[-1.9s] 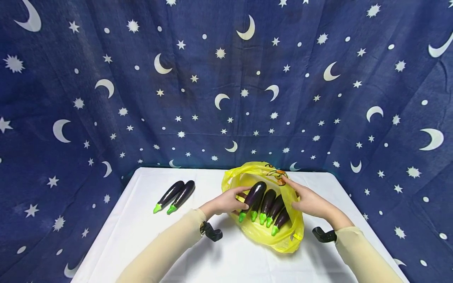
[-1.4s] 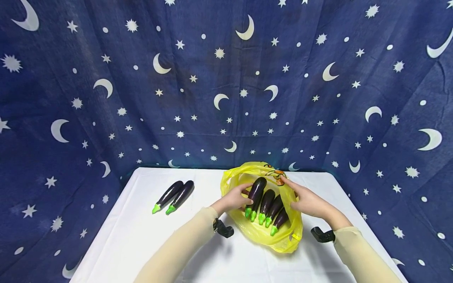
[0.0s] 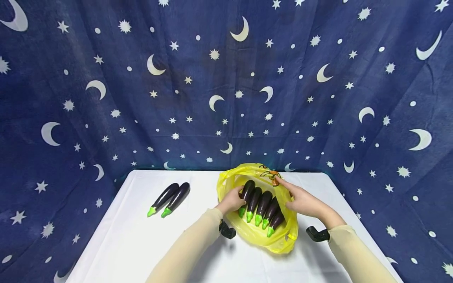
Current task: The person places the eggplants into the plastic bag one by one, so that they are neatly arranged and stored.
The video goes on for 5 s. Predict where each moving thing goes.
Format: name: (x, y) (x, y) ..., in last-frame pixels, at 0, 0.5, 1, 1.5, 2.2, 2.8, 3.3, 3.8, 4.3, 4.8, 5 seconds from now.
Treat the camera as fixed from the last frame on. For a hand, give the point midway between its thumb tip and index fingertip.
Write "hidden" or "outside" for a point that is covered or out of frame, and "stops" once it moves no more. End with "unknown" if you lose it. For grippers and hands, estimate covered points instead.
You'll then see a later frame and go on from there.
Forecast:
left hand: (246, 195) (246, 195) (246, 197) (247, 197) (243, 199) (222, 191) (197, 184) (170, 182) (159, 186) (155, 189) (155, 190)

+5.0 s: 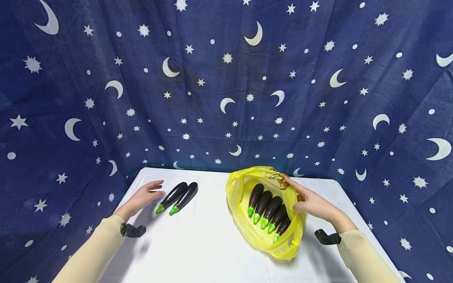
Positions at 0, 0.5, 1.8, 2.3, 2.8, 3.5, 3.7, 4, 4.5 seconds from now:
purple eggplant with green stem: (173, 196) (173, 196) (173, 196) (174, 194) (174, 194) (173, 195) (168, 191) (167, 187) (187, 191)
left hand: (164, 188) (167, 189) (173, 192) (173, 193) (174, 193) (173, 192) (169, 189) (168, 184) (187, 187)

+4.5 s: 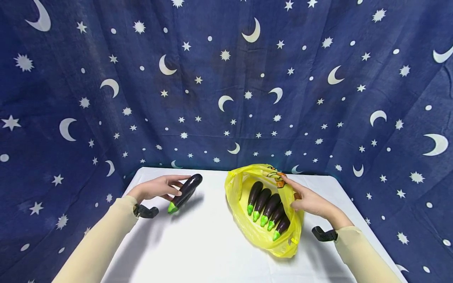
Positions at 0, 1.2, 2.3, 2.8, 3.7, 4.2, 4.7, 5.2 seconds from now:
purple eggplant with green stem: (186, 190) (239, 202) (254, 195) (249, 191) (245, 192) (245, 194) (247, 190) (245, 189)
left hand: (186, 186) (241, 198) (255, 192) (251, 189) (245, 188) (244, 193) (243, 192) (248, 193)

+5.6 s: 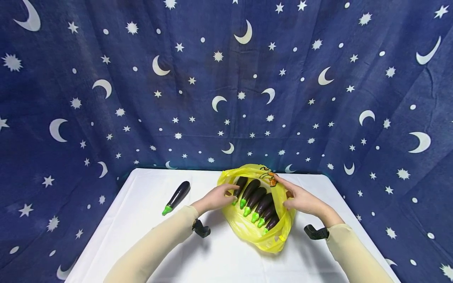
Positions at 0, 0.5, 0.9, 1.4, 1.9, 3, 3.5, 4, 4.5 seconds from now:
left hand: (239, 193) (225, 189) (210, 184) (194, 182) (180, 182) (177, 187) (178, 189) (178, 193) (177, 194)

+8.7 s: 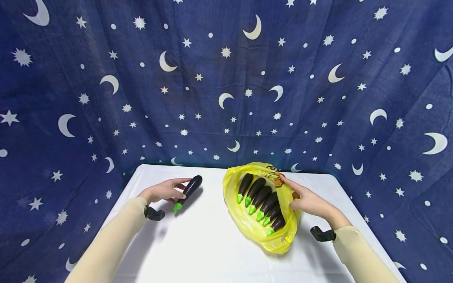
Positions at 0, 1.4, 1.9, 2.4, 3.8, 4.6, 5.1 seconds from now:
purple eggplant with green stem: (189, 191) (223, 200) (234, 198) (240, 191) (240, 187) stops
left hand: (189, 189) (224, 198) (234, 196) (242, 191) (239, 183) (236, 190) (235, 193)

